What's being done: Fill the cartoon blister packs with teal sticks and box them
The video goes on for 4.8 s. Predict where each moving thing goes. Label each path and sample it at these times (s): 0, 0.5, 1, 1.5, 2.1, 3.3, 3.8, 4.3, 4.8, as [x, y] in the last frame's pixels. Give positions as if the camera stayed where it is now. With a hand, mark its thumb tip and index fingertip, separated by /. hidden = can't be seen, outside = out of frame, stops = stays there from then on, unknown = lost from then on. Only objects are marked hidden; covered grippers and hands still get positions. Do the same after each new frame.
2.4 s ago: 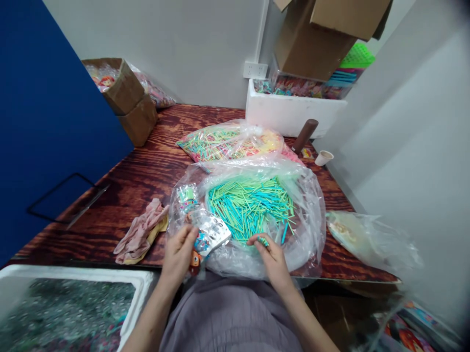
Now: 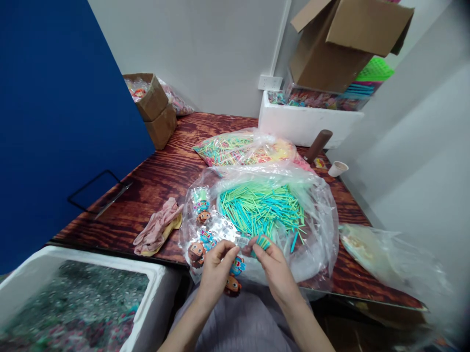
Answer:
cartoon blister pack: [236, 270] [233, 275] [228, 277] [233, 273] [231, 273] [234, 272] [233, 279] [199, 204] [203, 205]
bunch of teal and green sticks: [263, 243] [267, 251] [262, 251] [265, 216] [255, 229] [237, 256] [236, 265] [198, 195] hidden
left hand: [238, 247]/[236, 257] [235, 249]/[237, 249] [233, 245]/[232, 261] [235, 248]/[240, 253] [234, 250]/[239, 255] [236, 250]/[236, 249] [237, 252]/[240, 248] [197, 184]/[195, 185] [198, 198]/[198, 191]
right hand: [254, 243]/[249, 245] [259, 247]/[254, 249] [252, 251]/[247, 253] [267, 208]/[265, 211] [253, 222]/[251, 225] [239, 245]/[232, 247] [239, 247]/[231, 247] [254, 234]/[250, 237] [243, 221]/[241, 220]

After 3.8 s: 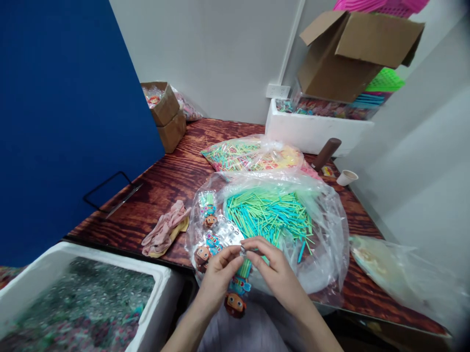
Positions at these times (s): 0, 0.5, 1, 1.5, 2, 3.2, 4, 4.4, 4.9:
cartoon blister pack: [239, 286] [207, 207] [210, 208] stops
bunch of teal and green sticks: [244, 271] [206, 198] hidden hidden hidden hidden hidden hidden hidden
bunch of teal and green sticks: hidden hidden hidden hidden [258, 224] [266, 245] [281, 255] [290, 260] [279, 259]
left hand: [245, 257]/[248, 254] [207, 187]/[204, 188] [207, 202]/[207, 195] [223, 260]/[232, 252] [222, 256]/[231, 250] [264, 233]/[266, 220] [309, 296]/[312, 258] [231, 240]/[231, 232] [220, 239]/[214, 227]
right hand: [247, 253]/[240, 252] [262, 240]/[258, 244] [250, 227]/[248, 226] [249, 225]/[247, 224] [254, 220]/[253, 223] [257, 248]/[261, 254] unknown

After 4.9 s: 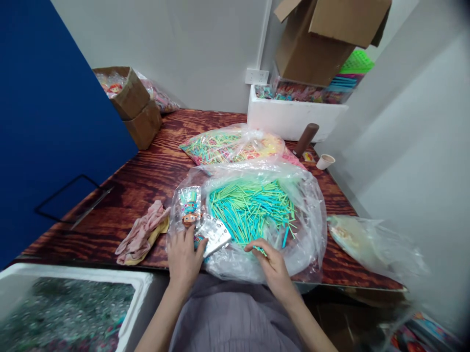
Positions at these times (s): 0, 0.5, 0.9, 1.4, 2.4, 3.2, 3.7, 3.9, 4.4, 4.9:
cartoon blister pack: [205, 241] [202, 244] [202, 244] [204, 243] [200, 249] [214, 265] [219, 265] [218, 265] [224, 268] [201, 260]
bunch of teal and green sticks: [260, 250] [259, 252] [255, 252] [254, 250] [252, 221] [266, 216] [240, 222] [234, 230] [228, 254] [203, 252]
left hand: [203, 237]/[195, 226] [198, 234]/[197, 237] [195, 238]/[199, 232] [203, 233]/[203, 238] [200, 234]/[200, 241] [216, 242]/[217, 257] [223, 247]/[229, 251] [221, 248]/[228, 244] [226, 248]/[227, 240] [213, 239]/[213, 237]
right hand: [254, 249]/[246, 252] [252, 251]/[245, 254] [248, 252]/[242, 255] [248, 249]/[241, 251] [248, 223]/[244, 218] [259, 209]/[257, 213] [239, 209]/[237, 215] [230, 226]/[225, 228] [231, 242]/[227, 246] [247, 227]/[242, 223]

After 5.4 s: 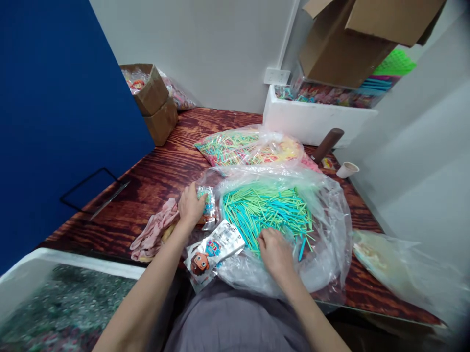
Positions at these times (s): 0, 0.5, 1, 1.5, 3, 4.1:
bunch of teal and green sticks: hidden hidden [267, 221] [258, 226] [275, 259] [272, 264]
left hand: [205, 193]/[199, 184] [215, 218]/[213, 208] [216, 231]/[219, 222] [248, 209]/[243, 198] [254, 250]/[255, 232] [218, 237]/[220, 238]
right hand: [259, 238]/[258, 242] [256, 238]/[254, 236] [263, 217]/[264, 224] [257, 228]/[258, 232] [271, 259]/[263, 260] [266, 261]/[258, 262]

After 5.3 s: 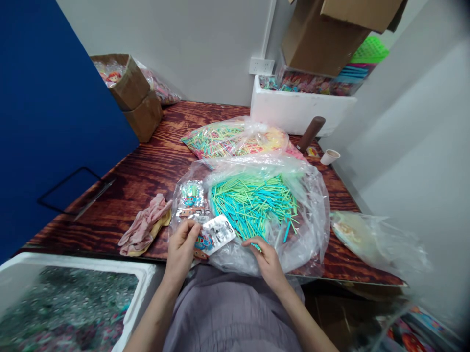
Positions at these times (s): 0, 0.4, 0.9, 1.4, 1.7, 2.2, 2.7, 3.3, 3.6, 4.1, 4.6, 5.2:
cartoon blister pack: [204, 241] [205, 246] [203, 248] [209, 250] [211, 251] [217, 247] [226, 254] [227, 257] [227, 257] [226, 262] [227, 263] [223, 267]
bunch of teal and green sticks: [256, 247] [257, 247] [257, 248] [256, 247] [257, 246] [255, 220] [257, 207] [251, 208] [240, 224] [230, 249] [230, 251] [227, 255]
left hand: [199, 225]/[199, 234] [206, 229]/[205, 233] [203, 231]/[208, 228] [209, 233]/[213, 230] [211, 235]/[216, 232] [215, 234]/[220, 230] [229, 238]/[235, 235] [230, 238]/[235, 235] [228, 238]/[232, 234] [230, 240]/[231, 235] [228, 238]/[230, 238] [232, 240]/[232, 241]
right hand: [251, 245]/[244, 247] [250, 246]/[244, 247] [250, 246]/[244, 247] [250, 246]/[243, 247] [251, 244]/[244, 245] [252, 222]/[253, 226] [258, 197]/[256, 199] [249, 197]/[247, 201] [238, 216]/[232, 215] [237, 239]/[231, 239] [238, 236]/[232, 238] [236, 234]/[237, 244]

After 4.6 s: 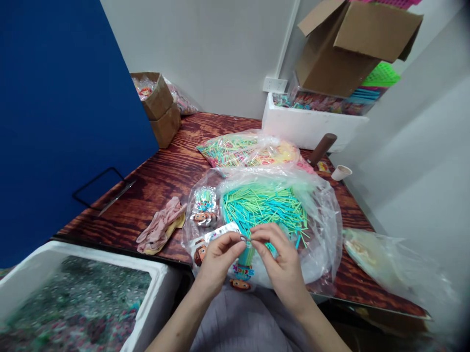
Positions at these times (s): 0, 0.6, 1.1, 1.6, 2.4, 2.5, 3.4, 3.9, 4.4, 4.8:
cartoon blister pack: [243, 267] [240, 270] [205, 219] [208, 204] stops
bunch of teal and green sticks: [247, 255] [245, 259] [205, 208] hidden hidden hidden hidden hidden hidden hidden
bunch of teal and green sticks: hidden hidden hidden hidden hidden [262, 221] [275, 213] [295, 213] [269, 234] [282, 229]
left hand: [244, 243]/[245, 244] [250, 245]/[248, 246] [208, 199]/[206, 198] [205, 191]/[200, 180] [207, 212]/[209, 208] [207, 213]/[209, 209] [259, 212]/[258, 206] [262, 230]/[264, 230] [262, 236]/[266, 237] [257, 233]/[260, 234]
right hand: [255, 241]/[250, 242] [253, 240]/[254, 249] [238, 270]/[233, 269] [261, 241]/[261, 243] [260, 229]/[257, 231] [262, 224]/[260, 228] [267, 211]/[266, 218] [285, 212]/[283, 221] [270, 236]/[268, 236] [274, 227]/[275, 232]

